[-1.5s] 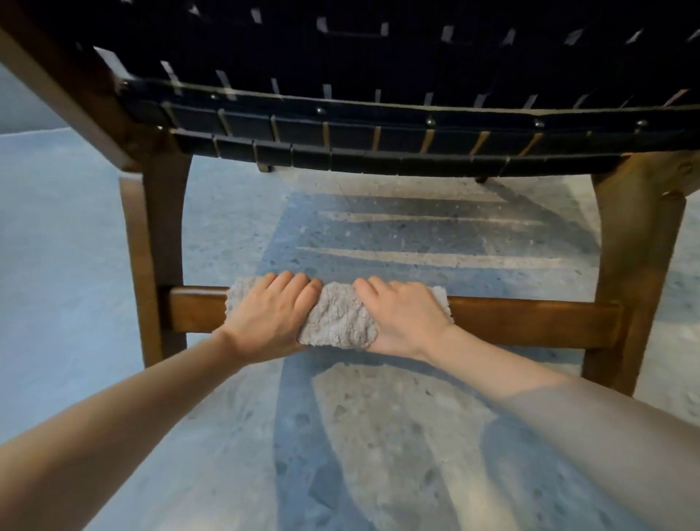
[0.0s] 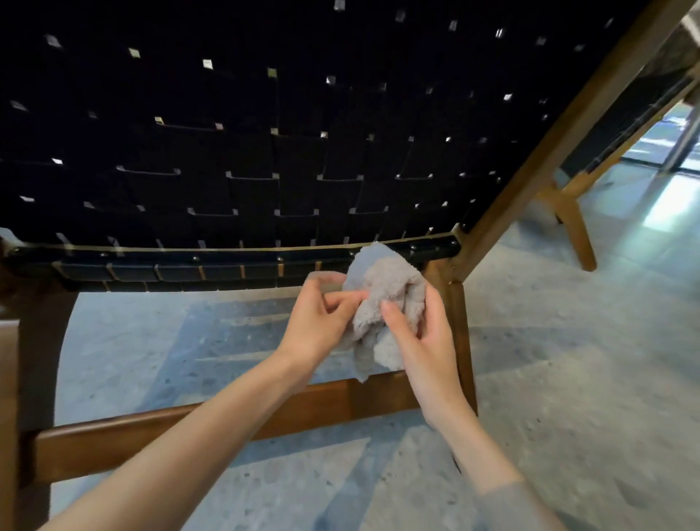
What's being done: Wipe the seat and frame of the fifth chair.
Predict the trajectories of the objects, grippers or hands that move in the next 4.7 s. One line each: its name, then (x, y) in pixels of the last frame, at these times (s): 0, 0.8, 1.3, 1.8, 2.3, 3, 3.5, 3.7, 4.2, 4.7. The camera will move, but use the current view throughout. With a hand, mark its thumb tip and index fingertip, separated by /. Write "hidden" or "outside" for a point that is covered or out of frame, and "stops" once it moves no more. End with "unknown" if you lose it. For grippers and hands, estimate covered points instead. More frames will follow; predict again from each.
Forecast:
gray fluffy cleaning cloth: (383, 301) outside outside (446, 198) outside (397, 218) (425, 74) outside (371, 19) (334, 240)
left hand: (361, 289)/(347, 272) (409, 104)/outside (375, 147)/(429, 59) (346, 181)/(398, 102) (348, 118)/outside (325, 145)/(376, 46) (302, 68)/outside (266, 18)/outside (242, 97)/(239, 3) (218, 170)/(240, 72)
right hand: (382, 303)/(396, 275) outside (554, 28)/outside (453, 207)/(453, 184) outside (403, 233)/(384, 203) (445, 91)/(433, 20) outside (352, 23)/outside (342, 257)/(303, 224)

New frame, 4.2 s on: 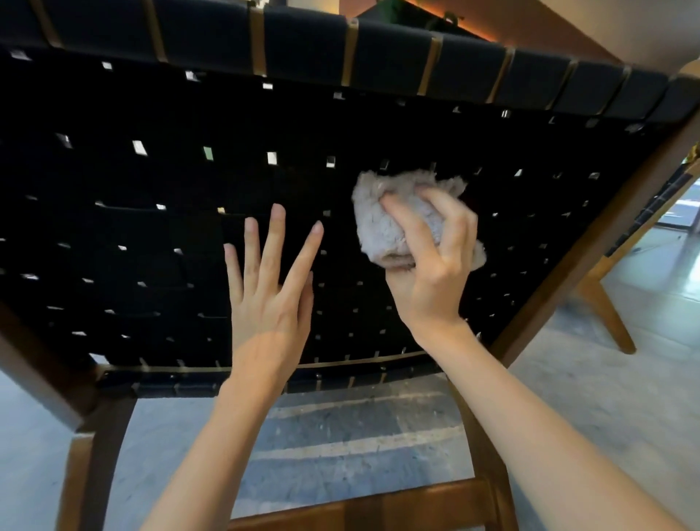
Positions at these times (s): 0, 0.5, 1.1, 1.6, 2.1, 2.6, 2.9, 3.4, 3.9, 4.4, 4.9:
gray fluffy cleaning cloth: (399, 221) (368, 360) (311, 166) (297, 272) (301, 363) (215, 160) (226, 197) (260, 362) (154, 232) (160, 248) (200, 370)
left hand: (300, 268)/(305, 219) (275, 311)/(301, 255) (249, 235)/(234, 176) (234, 266)/(216, 216) (208, 273)/(203, 224) (162, 243)/(120, 190) (169, 251)/(124, 201) (155, 273)/(113, 219) outside outside outside
right hand: (385, 222)/(395, 194) (374, 375)/(340, 346) (342, 154)/(331, 109) (310, 263)/(294, 241) (318, 366)/(276, 341) (260, 151)/(213, 91) (237, 194)/(204, 148) (239, 370)/(238, 366) (170, 235)/(109, 177) (183, 256)/(119, 210) (197, 384)/(145, 352)

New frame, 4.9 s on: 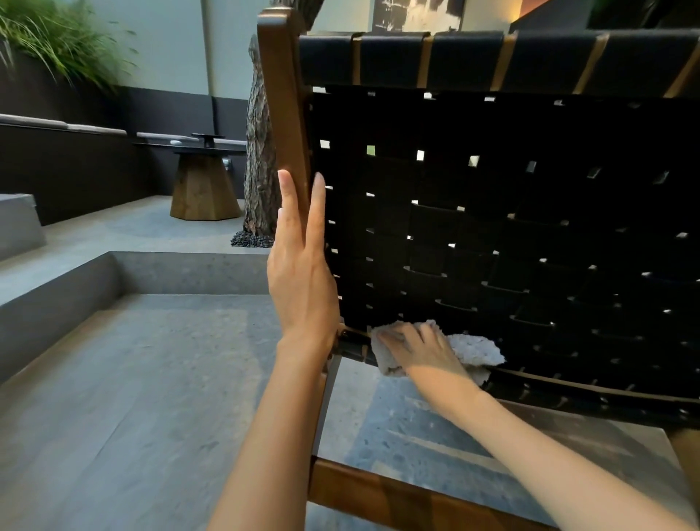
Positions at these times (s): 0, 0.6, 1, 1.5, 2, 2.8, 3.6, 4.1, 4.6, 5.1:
gray fluffy cleaning cloth: (421, 348) (366, 164) (357, 213) (372, 338) (384, 348) (669, 418) outside outside outside outside
left hand: (310, 248)/(308, 177) (314, 217)/(291, 168) (313, 240)/(294, 193) (309, 329)/(298, 278) (329, 382)/(331, 329) (587, 432)/(637, 392) (642, 420)/(642, 394) (641, 437)/(649, 394) (623, 435)/(645, 397) (570, 491)/(585, 455)
right hand: (417, 359)/(381, 322) (371, 154)/(342, 111) (351, 216)/(338, 174) (364, 349)/(337, 313) (377, 356)/(360, 324) outside/(660, 384) outside outside outside outside/(672, 494)

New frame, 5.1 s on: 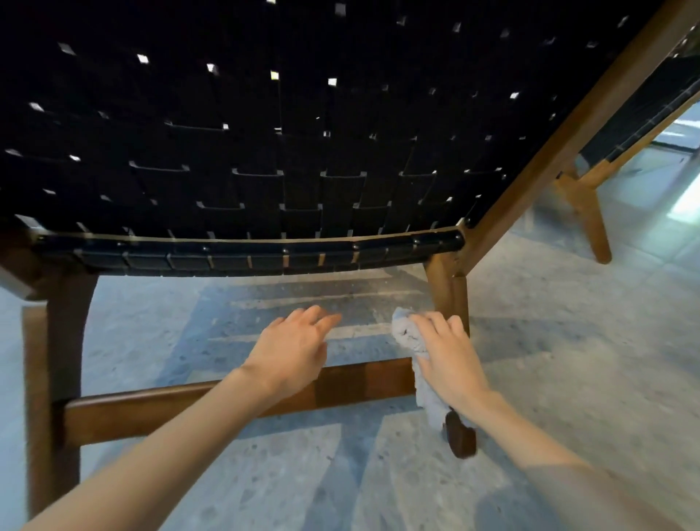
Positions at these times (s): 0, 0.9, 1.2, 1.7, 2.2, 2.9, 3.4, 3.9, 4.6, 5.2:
gray fluffy cleaning cloth: (421, 361) (111, 405) outside outside hidden outside outside (40, 303) (2, 381) (65, 349)
left hand: (328, 334)/(343, 300) (71, 381)/(89, 366) outside outside unknown
right hand: (415, 350)/(410, 309) (96, 405)/(111, 355) outside outside unknown

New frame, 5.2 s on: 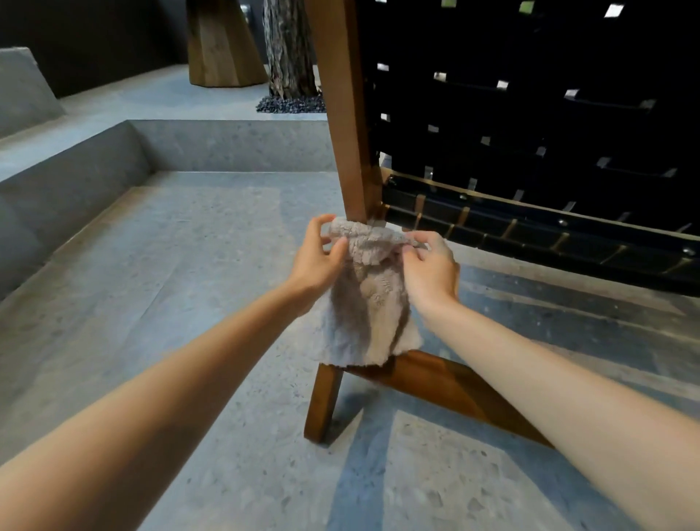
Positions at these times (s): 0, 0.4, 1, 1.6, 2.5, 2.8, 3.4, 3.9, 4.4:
gray fluffy cleaning cloth: (369, 287) (358, 282) (334, 361) (322, 401) (343, 333) (354, 276) (368, 290) (644, 371) outside
left hand: (345, 233)/(336, 214) (364, 240)/(363, 220) (330, 336)/(337, 343) (322, 368)/(338, 358) (336, 301)/(344, 285) (343, 264)/(358, 229) (360, 306)/(359, 264) (624, 348)/(619, 307) outside
right hand: (410, 243)/(406, 230) (371, 247)/(388, 201) (339, 338)/(354, 306) (338, 385)/(335, 373) (367, 325)/(364, 297) (367, 253)/(379, 207) (384, 303)/(381, 282) outside outside

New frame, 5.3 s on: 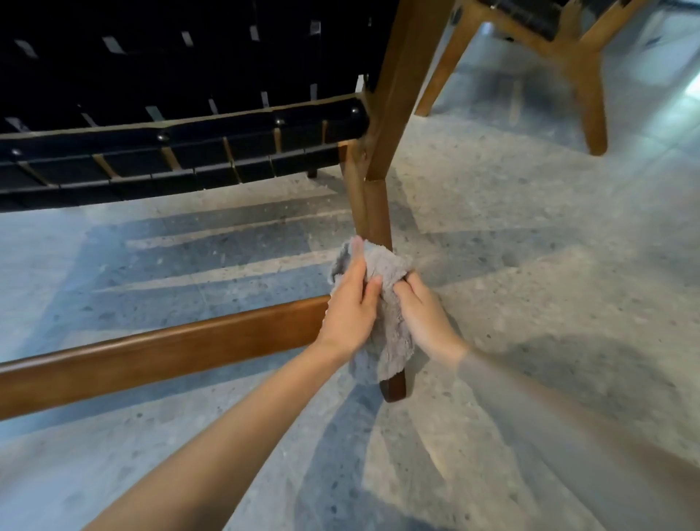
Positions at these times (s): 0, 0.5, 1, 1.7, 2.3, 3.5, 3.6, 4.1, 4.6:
gray fluffy cleaning cloth: (381, 304) (399, 365) (404, 358) (403, 381) (399, 424) (147, 348) (163, 339) (255, 297) (295, 214)
left hand: (378, 276)/(360, 238) (386, 372)/(382, 325) (383, 336)/(387, 333) (387, 351)/(389, 336) (384, 388)/(384, 389) (134, 322)/(121, 310) (140, 298)/(105, 312) (215, 258)/(238, 246) (212, 260)/(220, 235)
right hand: (394, 279)/(380, 277) (406, 350)/(386, 328) (395, 301)/(391, 267) (397, 330)/(390, 307) (403, 373)/(398, 377) (198, 310)/(199, 299) (214, 289)/(225, 290) (218, 279)/(249, 234) (304, 185)/(332, 166)

